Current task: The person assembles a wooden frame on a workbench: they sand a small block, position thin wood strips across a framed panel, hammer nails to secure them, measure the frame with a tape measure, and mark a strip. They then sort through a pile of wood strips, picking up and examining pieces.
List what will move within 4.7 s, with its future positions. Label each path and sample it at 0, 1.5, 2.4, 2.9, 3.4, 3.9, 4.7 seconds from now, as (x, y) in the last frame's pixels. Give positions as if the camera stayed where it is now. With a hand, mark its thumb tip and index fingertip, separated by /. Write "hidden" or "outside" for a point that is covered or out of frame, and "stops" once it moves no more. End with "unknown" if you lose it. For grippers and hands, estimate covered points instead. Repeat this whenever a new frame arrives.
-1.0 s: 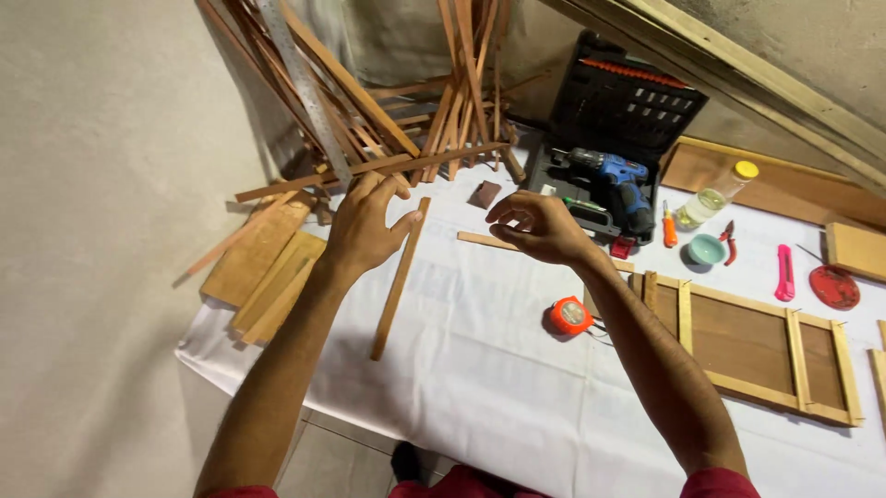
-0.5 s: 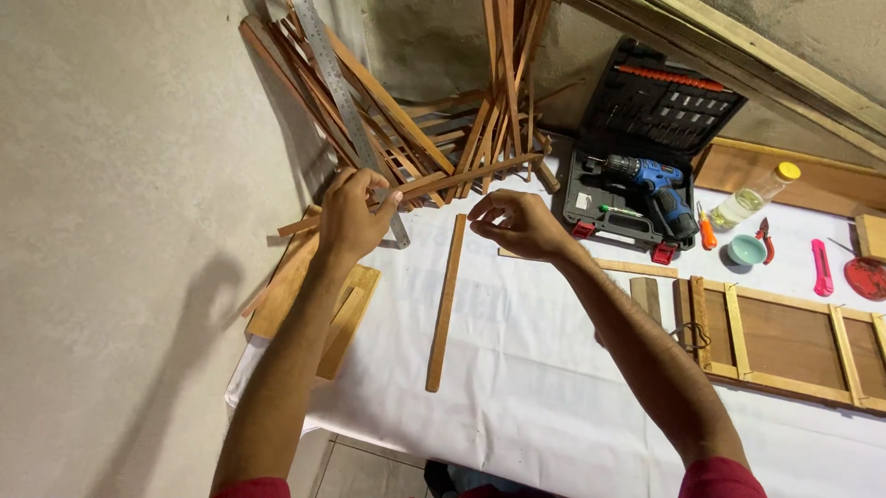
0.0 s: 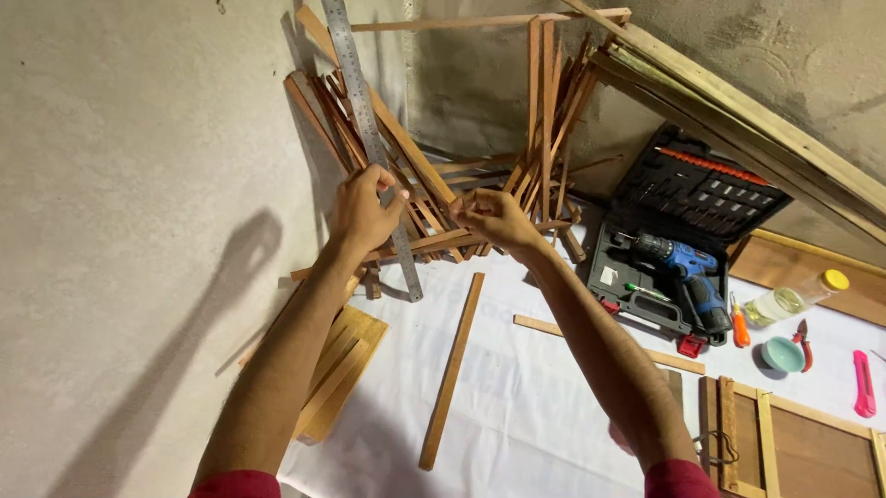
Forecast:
long steel ruler: (371, 138) (459, 134) (519, 336) (521, 350) stops
long wide light wood strip: (385, 116) (385, 116) (385, 116) (385, 116) (392, 119) (394, 76) (421, 103)
left hand: (405, 193)/(389, 185) (527, 218)/(500, 222) (486, 329)/(489, 317) (447, 238)/(441, 217) (400, 145)/(387, 134) (409, 141)/(399, 152) (422, 146)/(411, 153)
right hand: (453, 216)/(452, 214) (554, 253)/(557, 235) (541, 348)/(539, 332) (533, 258)/(537, 248) (424, 160)/(426, 143) (425, 143)/(429, 133) (441, 152)/(446, 139)

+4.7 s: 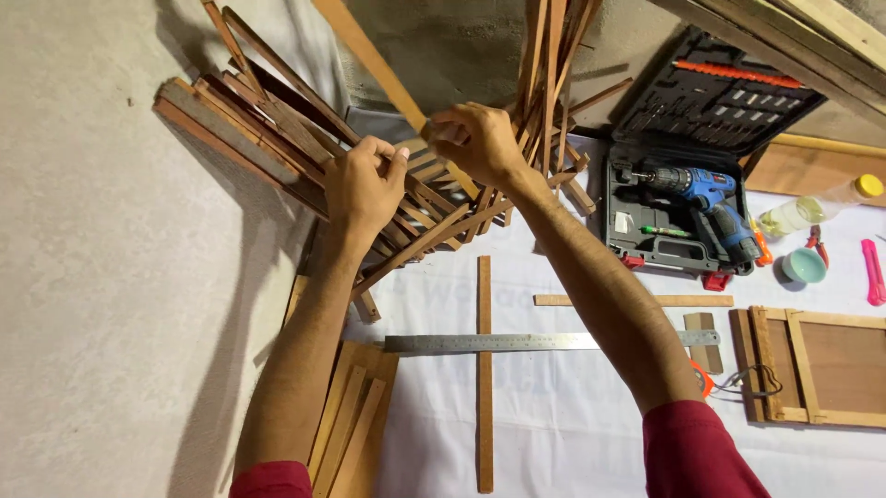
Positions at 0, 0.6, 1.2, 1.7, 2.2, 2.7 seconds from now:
long wide light wood strip: (388, 83) (362, 139) (326, 120) stops
flat brown wood strip: (390, 264) (390, 264) (339, 277) (335, 194) (502, 111) (532, 94)
left hand: (406, 149)/(392, 160) (377, 228)/(366, 225) (298, 321)/(278, 319) (303, 273)/(269, 264) (424, 198)/(402, 175) (469, 175)/(455, 146)
right hand: (430, 145)/(432, 125) (417, 220)/(413, 204) (349, 274)/(342, 269) (356, 204)/(356, 191) (496, 94)/(499, 86) (555, 34)/(550, 21)

